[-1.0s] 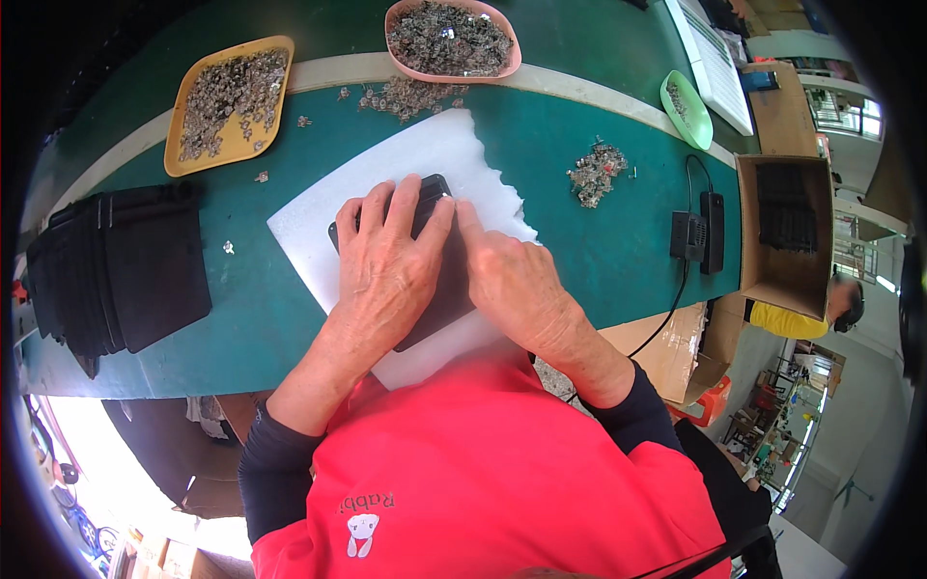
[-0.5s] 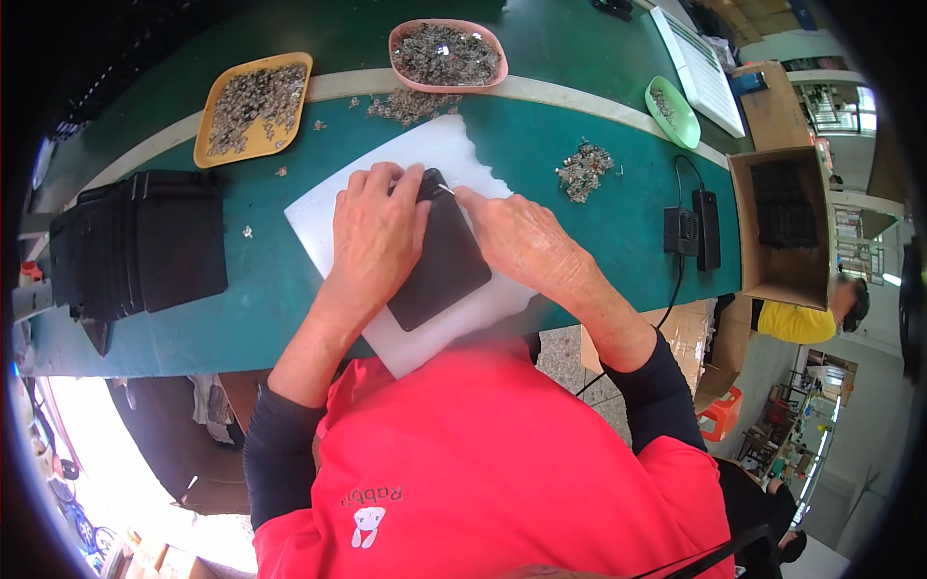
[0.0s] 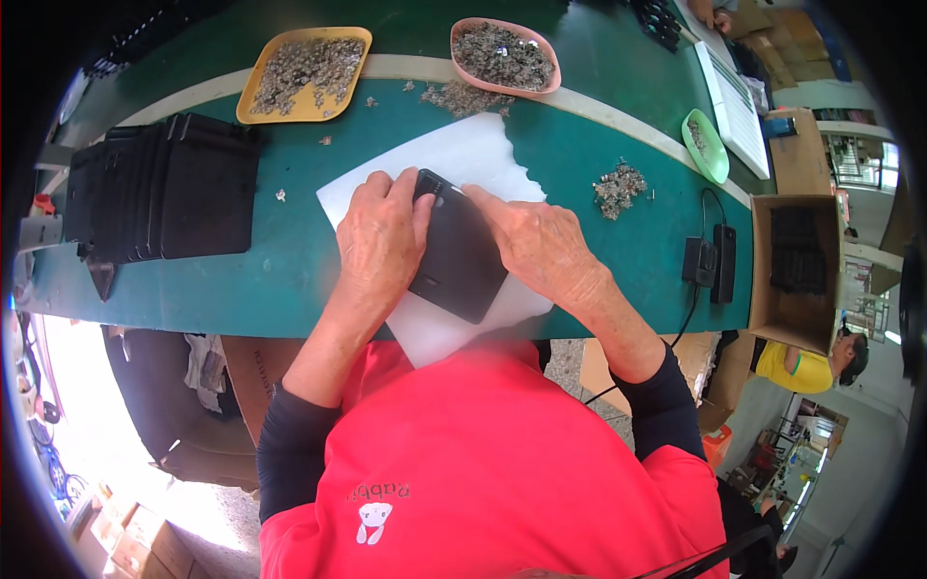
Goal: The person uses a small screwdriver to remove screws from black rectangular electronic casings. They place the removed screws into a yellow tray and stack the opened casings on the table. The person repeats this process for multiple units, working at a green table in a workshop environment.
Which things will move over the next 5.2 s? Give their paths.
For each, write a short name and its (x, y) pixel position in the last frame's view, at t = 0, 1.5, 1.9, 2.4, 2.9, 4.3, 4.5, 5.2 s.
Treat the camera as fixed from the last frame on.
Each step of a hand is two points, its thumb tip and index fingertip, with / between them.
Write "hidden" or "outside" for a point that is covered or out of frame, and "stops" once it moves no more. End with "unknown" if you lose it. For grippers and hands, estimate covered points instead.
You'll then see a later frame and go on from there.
small screwdriver with yellowish handle: (459, 190) (460, 187) (460, 188) (457, 189) (460, 189) (448, 182) (462, 187) (403, 78)
left hand: (424, 198)/(412, 174) (431, 199)/(418, 177) (433, 200)/(420, 181) (433, 201)/(422, 180) (431, 202)/(425, 180) (428, 199)/(420, 180) (426, 202)/(421, 180) (327, 93)/(326, 89)
right hand: (501, 221)/(478, 189) (500, 207)/(486, 196) (504, 210)/(490, 201) (488, 216)/(490, 214) (485, 198)/(485, 206) (468, 194)/(469, 193) (477, 193)/(474, 197) (420, 89)/(424, 87)

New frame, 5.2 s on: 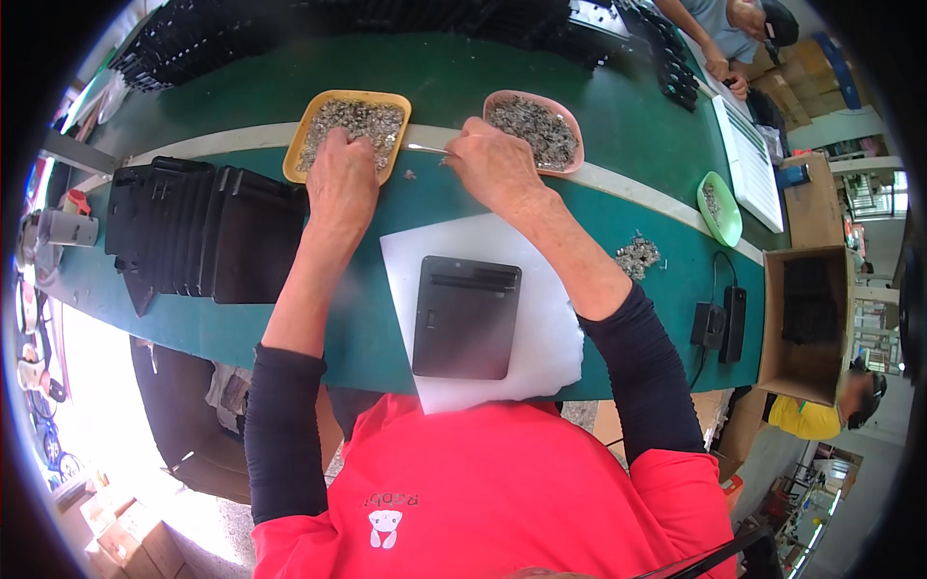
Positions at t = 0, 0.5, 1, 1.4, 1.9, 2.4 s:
small screwdriver with yellowish handle: (440, 151) (441, 158) (521, 225) (530, 264) (539, 265) (526, 274)
left hand: (369, 159)/(369, 153) (365, 149)/(364, 148) (402, 174)/(394, 176) (472, 266)/(474, 263) (476, 277)/(474, 271) (472, 298)/(478, 291)
right hand: (456, 163)/(459, 160) (455, 165)/(457, 164) (495, 238)/(500, 238) (483, 267)/(491, 259) (493, 275)/(493, 271) (491, 294)/(490, 294)

